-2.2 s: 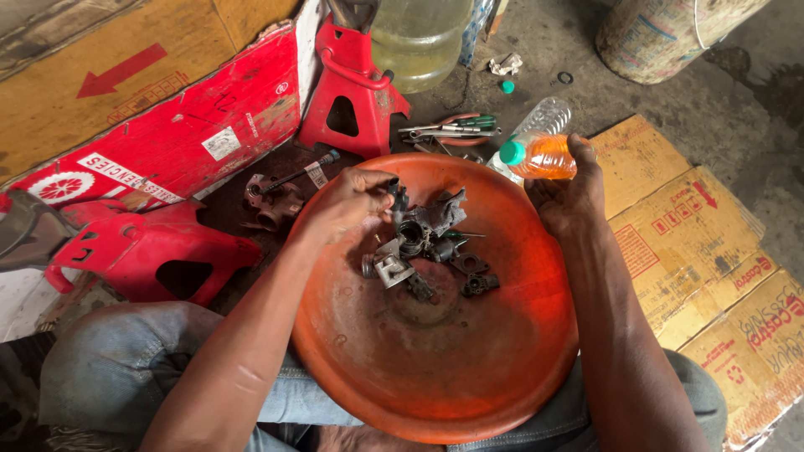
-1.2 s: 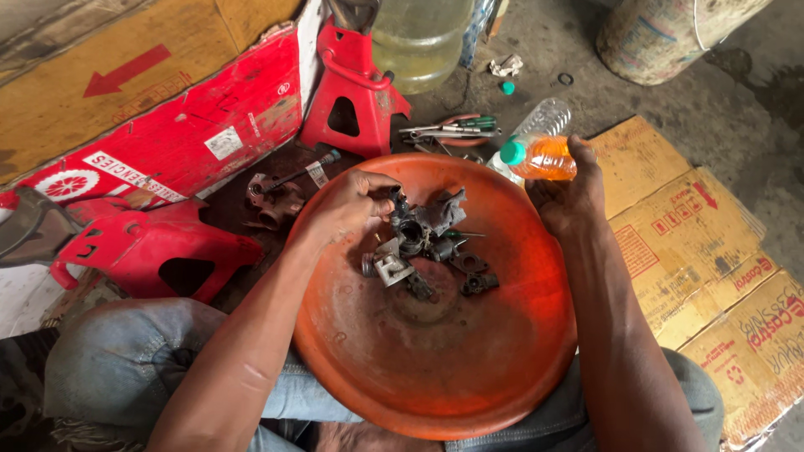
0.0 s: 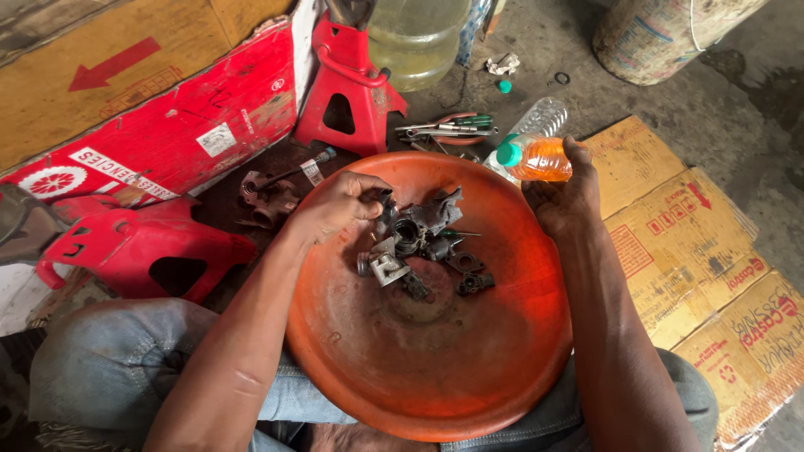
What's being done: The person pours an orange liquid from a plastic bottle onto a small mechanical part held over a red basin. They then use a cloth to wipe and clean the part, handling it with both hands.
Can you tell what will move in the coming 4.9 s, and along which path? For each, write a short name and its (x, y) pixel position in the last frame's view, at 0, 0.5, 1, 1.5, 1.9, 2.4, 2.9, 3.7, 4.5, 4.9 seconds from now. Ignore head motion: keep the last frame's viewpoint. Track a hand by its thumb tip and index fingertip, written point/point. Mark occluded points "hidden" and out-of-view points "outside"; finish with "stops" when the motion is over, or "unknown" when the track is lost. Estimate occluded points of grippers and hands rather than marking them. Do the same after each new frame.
small black carburetor part: (386, 207) (387, 207) (389, 217) (389, 216) (387, 213) (411, 178) (440, 174) (439, 163) (437, 196) (417, 193)
left hand: (378, 213)/(394, 197) (379, 210)/(395, 197) (380, 227)/(403, 219) (381, 217)/(402, 208) (383, 216)/(403, 204) (419, 187)/(420, 171) (435, 180)/(444, 184) (444, 169)/(449, 159) (427, 199)/(427, 199) (418, 195)/(421, 182)

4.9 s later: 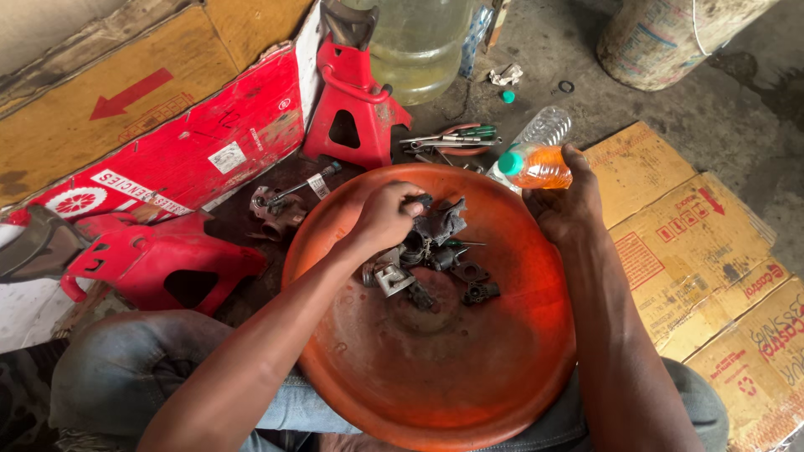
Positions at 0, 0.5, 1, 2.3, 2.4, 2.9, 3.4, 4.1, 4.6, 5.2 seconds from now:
plastic bottle of orange liquid with green cap: (541, 167) (499, 148) (496, 146) (492, 150) (492, 149) (492, 149) (528, 157) (543, 159) stops
small black carburetor part: (418, 205) (409, 219) (407, 220) (411, 222) (411, 222) (412, 222) (409, 212) (395, 212) stops
left hand: (420, 207)/(422, 193) (411, 224)/(419, 213) (411, 226)/(421, 217) (415, 230)/(425, 219) (414, 229)/(424, 219) (416, 230)/(426, 220) (402, 210)/(409, 196) (387, 211)/(398, 199) (383, 211)/(390, 196) (377, 215)/(393, 202)
right hand: (572, 148)/(541, 163) (492, 149)/(525, 116) (485, 149)/(517, 117) (483, 150)/(514, 118) (483, 150)/(512, 118) (483, 150)/(514, 119) (552, 141)/(541, 159) (577, 140)/(549, 157) (573, 143)/(545, 157) (573, 145)/(543, 161)

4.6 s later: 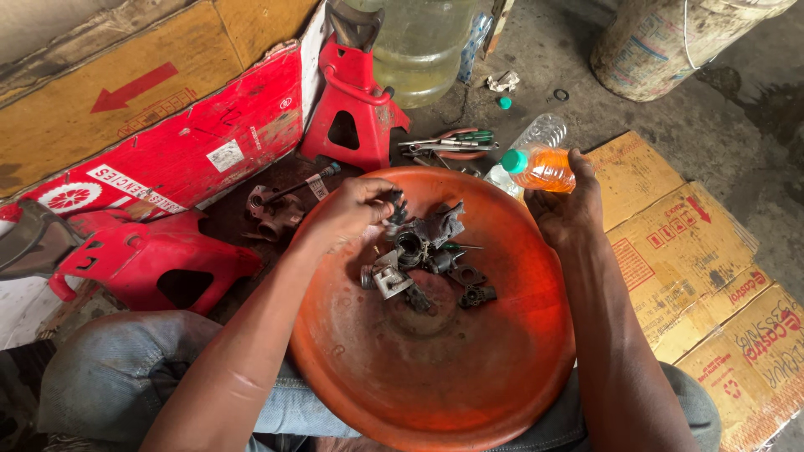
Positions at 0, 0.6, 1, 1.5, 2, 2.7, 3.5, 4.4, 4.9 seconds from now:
small black carburetor part: (396, 208) (393, 211) (389, 215) (386, 215) (390, 214) (434, 191) stops
left hand: (387, 212)/(394, 197) (381, 216)/(396, 204) (385, 216)/(398, 202) (383, 209)/(395, 200) (385, 213)/(400, 203) (437, 201)/(437, 186) (434, 204)/(443, 192) (436, 200)/(436, 199) (436, 194)/(435, 185)

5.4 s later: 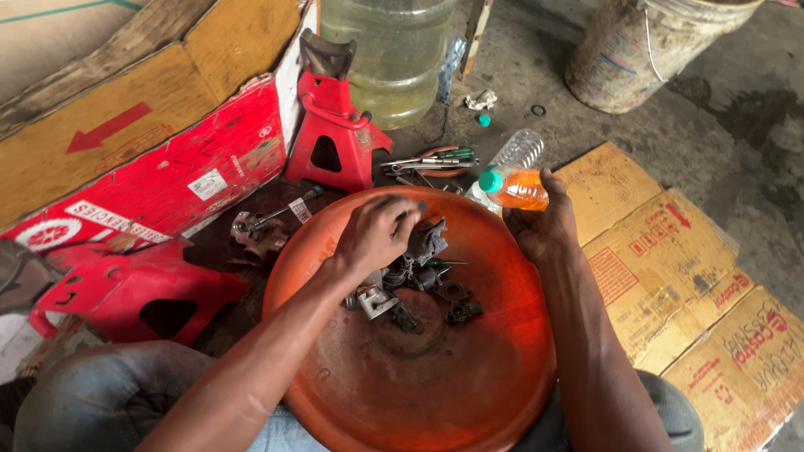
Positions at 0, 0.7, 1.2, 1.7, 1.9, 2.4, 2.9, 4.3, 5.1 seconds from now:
plastic bottle of orange liquid with green cap: (520, 188) (503, 159) (486, 165) (483, 166) (483, 167) (482, 168) (481, 168) (515, 179) (511, 183)
small black carburetor part: (407, 215) (386, 239) (389, 246) (391, 247) (391, 246) (390, 249) (391, 247) (384, 229) (381, 227)
left hand: (411, 213)/(412, 206) (383, 224)/(394, 225) (390, 231)/(399, 229) (392, 231)/(399, 231) (392, 231)/(398, 230) (392, 230)/(398, 230) (392, 230)/(398, 231) (396, 239)/(396, 233) (398, 231)/(391, 230)
right hand: (549, 168)/(524, 180) (502, 161)/(523, 142) (480, 165)/(504, 141) (479, 164)/(502, 142) (479, 165)/(502, 144) (480, 165)/(502, 144) (477, 166)/(500, 144) (546, 165)/(518, 193) (541, 168)/(517, 182)

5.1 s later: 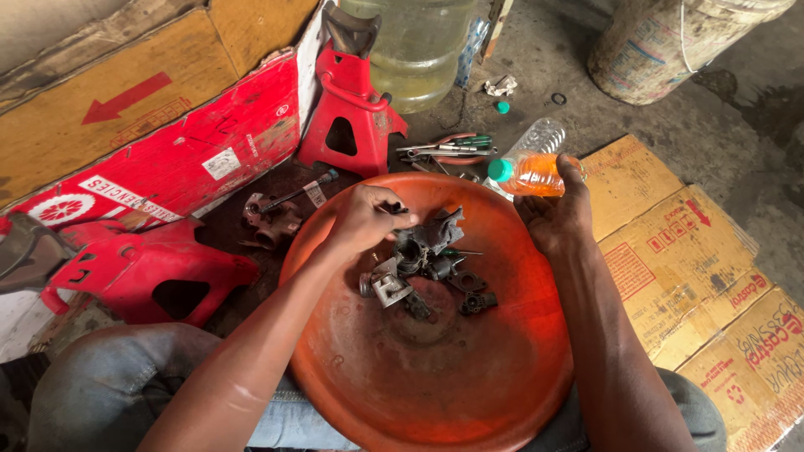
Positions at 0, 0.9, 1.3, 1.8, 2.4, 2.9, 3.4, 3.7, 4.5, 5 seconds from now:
small black carburetor part: (397, 215) (404, 222) (404, 224) (386, 210) (381, 206) (402, 229) (374, 216) (375, 213) stops
left hand: (415, 219)/(407, 219) (420, 229)/(414, 227) (407, 222)/(406, 221) (403, 218)/(398, 216) (401, 218)/(392, 208) (415, 233)/(410, 230) (391, 223)/(384, 216) (394, 221)/(381, 220) (391, 220)/(371, 204) (391, 222)/(371, 219)

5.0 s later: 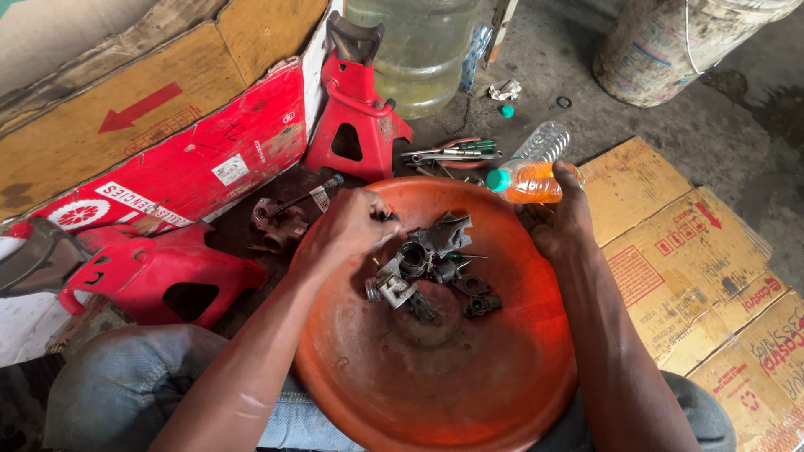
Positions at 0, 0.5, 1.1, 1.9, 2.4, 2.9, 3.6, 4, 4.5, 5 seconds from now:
plastic bottle of orange liquid with green cap: (533, 182) (534, 183) (535, 182) (538, 182) (537, 182) (536, 181) (535, 183) (537, 184) (562, 176) (530, 156)
small black carburetor part: (382, 216) (382, 211) (409, 216) (426, 195) (416, 218) (410, 206) (404, 204) (393, 225) (420, 192) (429, 211)
left hand: (393, 227)/(374, 224) (399, 221)/(390, 210) (416, 231)/(409, 206) (432, 205)/(434, 193) (411, 220)/(413, 219) (413, 211)/(417, 201) (405, 204)/(406, 194) (390, 228)/(398, 219) (423, 200)/(431, 182) (432, 221)/(439, 208)
right hand: (562, 166)/(537, 179) (563, 164)/(539, 175) (565, 165)/(542, 177) (567, 164)/(541, 177) (568, 165)/(545, 177) (565, 165)/(541, 178) (564, 165)/(539, 177) (566, 169)/(543, 182) (595, 165)/(563, 171) (519, 163)/(566, 124)

